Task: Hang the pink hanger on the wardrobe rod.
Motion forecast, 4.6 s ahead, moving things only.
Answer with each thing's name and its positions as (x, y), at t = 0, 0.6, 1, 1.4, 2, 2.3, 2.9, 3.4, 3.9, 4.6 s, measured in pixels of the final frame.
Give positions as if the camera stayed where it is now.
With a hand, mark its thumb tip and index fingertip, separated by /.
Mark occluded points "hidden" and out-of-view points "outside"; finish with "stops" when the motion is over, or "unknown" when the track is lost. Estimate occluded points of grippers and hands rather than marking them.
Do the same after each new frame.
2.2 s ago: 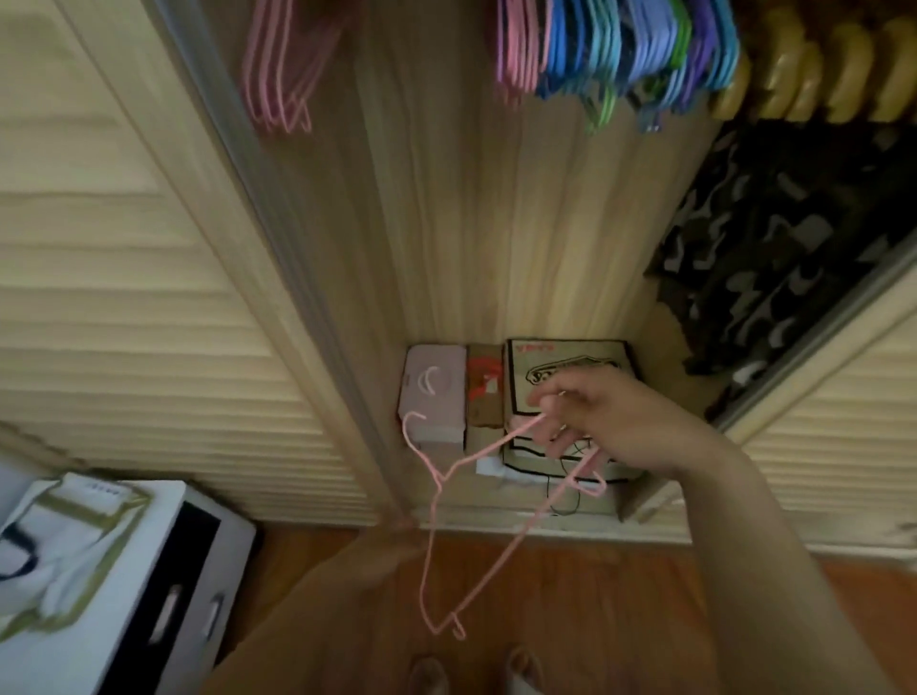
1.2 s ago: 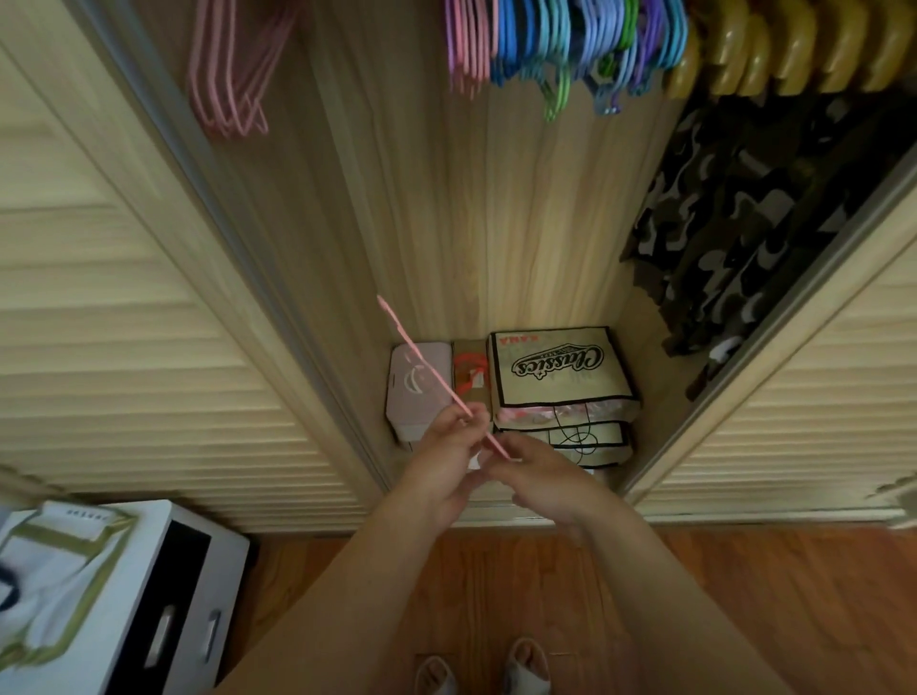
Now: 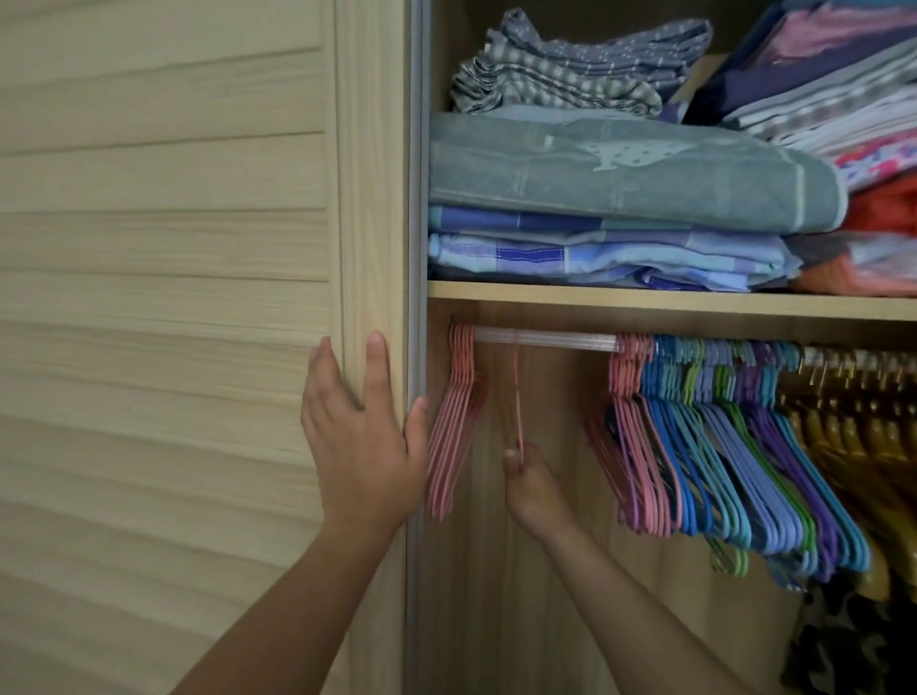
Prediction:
light pink hanger: (519, 427) (474, 417) hidden hidden hidden hidden hidden hidden hidden hidden
lilac-pink hanger: hidden hidden hidden hidden (596, 418) (583, 478) outside outside outside (541, 431)
left hand: (414, 394)/(365, 334) (410, 392)/(363, 334) (411, 395)/(366, 339) (413, 397)/(366, 340) (412, 396)/(365, 339) (413, 396)/(366, 340) outside outside outside (411, 374)/(366, 316)
right hand: (507, 449)/(513, 441) (461, 467)/(478, 442) (641, 561)/(638, 522) (647, 536)/(645, 525) (631, 506)/(609, 477) (609, 444)/(600, 450) outside outside outside (543, 470)/(528, 473)

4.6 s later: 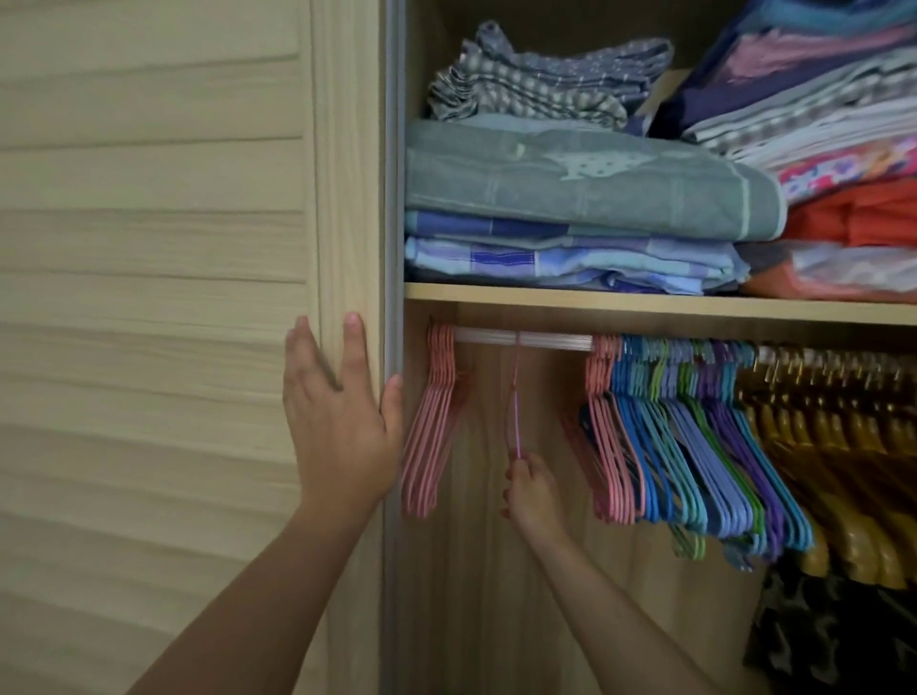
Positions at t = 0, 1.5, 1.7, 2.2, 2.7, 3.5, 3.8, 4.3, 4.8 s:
lilac-pink hanger: (516, 427) (464, 438) stops
hot pink hanger: hidden (582, 417) (569, 411) outside outside outside outside (555, 534) (531, 409)
left hand: (388, 372)/(344, 316) (388, 374)/(345, 318) (389, 374)/(348, 318) outside outside outside outside (406, 437)/(357, 376) (387, 370)/(347, 316)
right hand: (517, 464)/(503, 467) (608, 452)/(600, 434) (579, 413)/(574, 396) outside outside outside outside (599, 608)/(571, 611) (536, 437)/(523, 454)

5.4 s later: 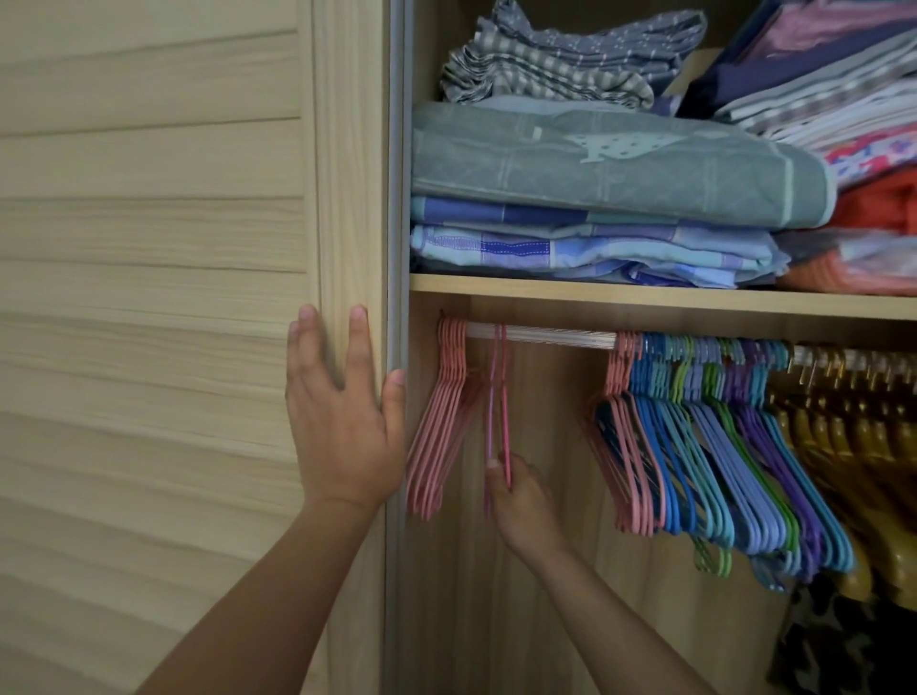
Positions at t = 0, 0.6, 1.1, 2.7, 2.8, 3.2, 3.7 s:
hot pink hanger: (504, 423) (491, 451) stops
light pink hanger: hidden (621, 428) (616, 430) outside outside outside outside
right hand: (490, 452)/(493, 467) (630, 495)/(628, 478) (629, 468)/(622, 439) outside outside outside outside

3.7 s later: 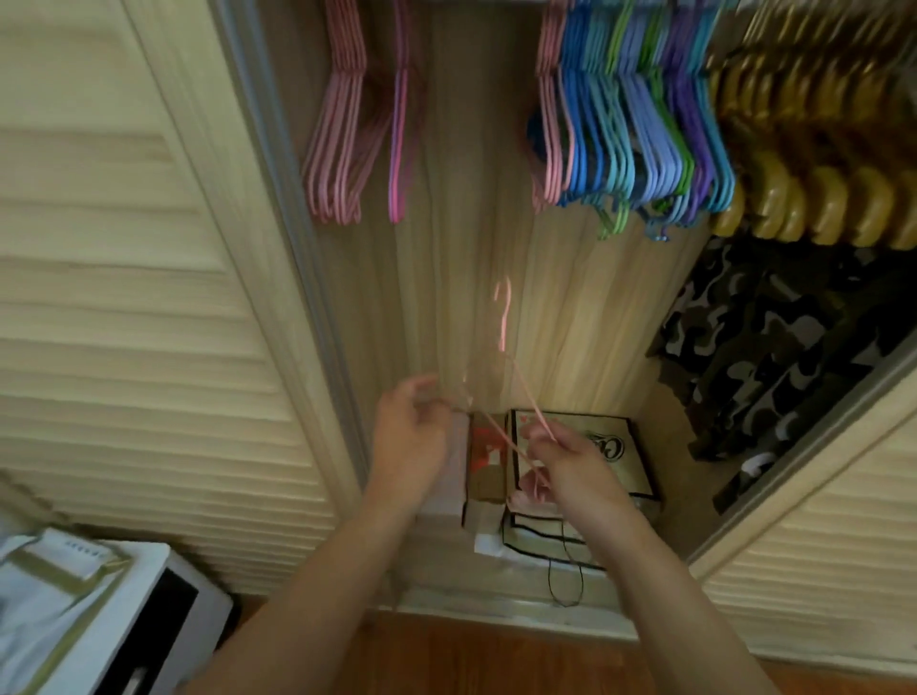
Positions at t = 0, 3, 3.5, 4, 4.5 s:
lilac-pink hanger: (396, 129) (413, 104) (400, 100) (455, 110) (473, 149)
hot pink hanger: (403, 129) (420, 103) (405, 100) (463, 110) (483, 149)
light pink hanger: (509, 408) (400, 60) (368, 55) (346, 69) (350, 76)
left hand: (435, 389)/(443, 370) outside stops
right hand: (535, 424)/(513, 432) (399, 85)/(395, 117) (369, 97)/(371, 120) (436, 83)/(436, 104) (351, 143)/(361, 134)

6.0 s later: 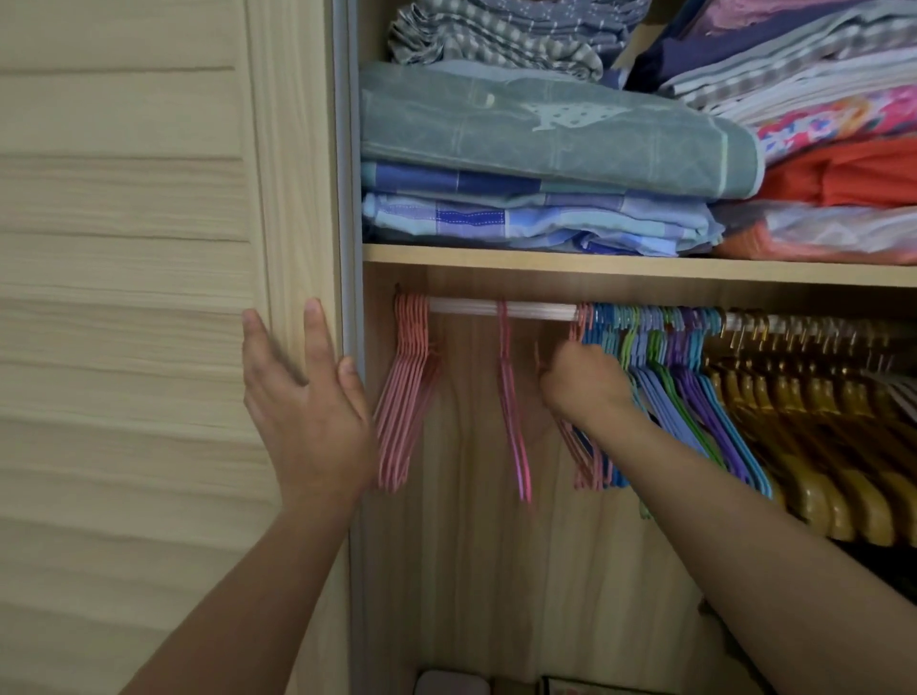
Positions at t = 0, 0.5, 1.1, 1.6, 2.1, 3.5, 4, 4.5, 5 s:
light pink hanger: (552, 394) outside outside outside (525, 694) (471, 618) (463, 380) (445, 390) (422, 394)
left hand: (337, 357)/(304, 303) outside outside outside (403, 560)/(405, 505) (349, 347)/(314, 275) stops
right hand: (560, 377)/(563, 375) outside outside outside outside (462, 632)/(452, 660) (459, 408)/(456, 414) (439, 420)/(436, 428) (438, 451)/(429, 439)

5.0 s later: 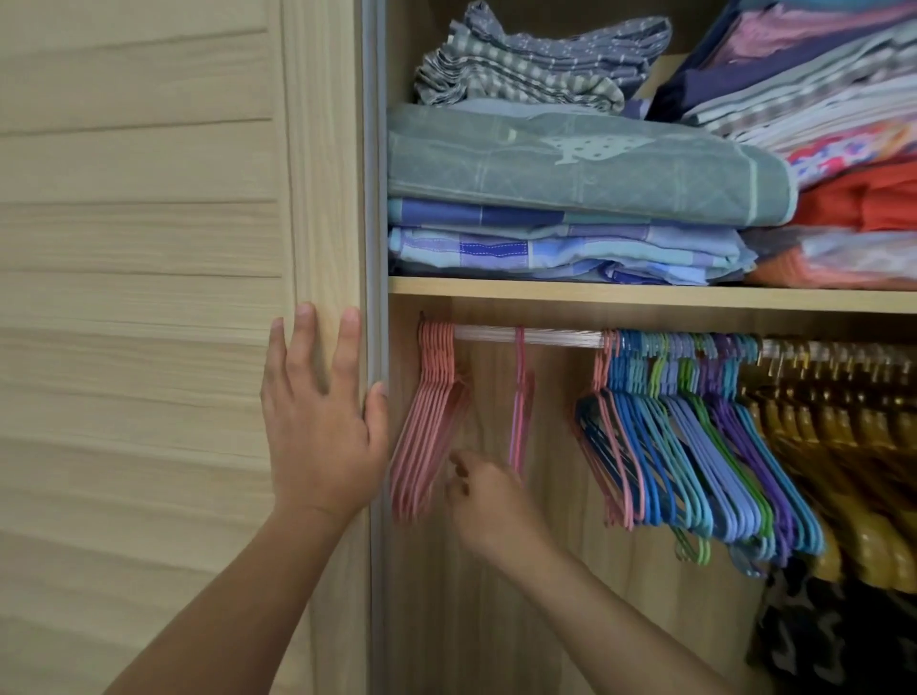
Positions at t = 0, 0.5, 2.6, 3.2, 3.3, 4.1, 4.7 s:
light pink hanger: hidden (600, 406) outside outside (498, 677) (444, 500) (475, 416)
left hand: (372, 383)/(342, 308) (372, 383)/(341, 311) outside outside outside (380, 609)/(412, 623) (475, 432)/(490, 444)
right hand: (462, 482)/(452, 469) (609, 461)/(606, 434) outside outside outside (657, 628)/(645, 642) (653, 539)/(650, 551)

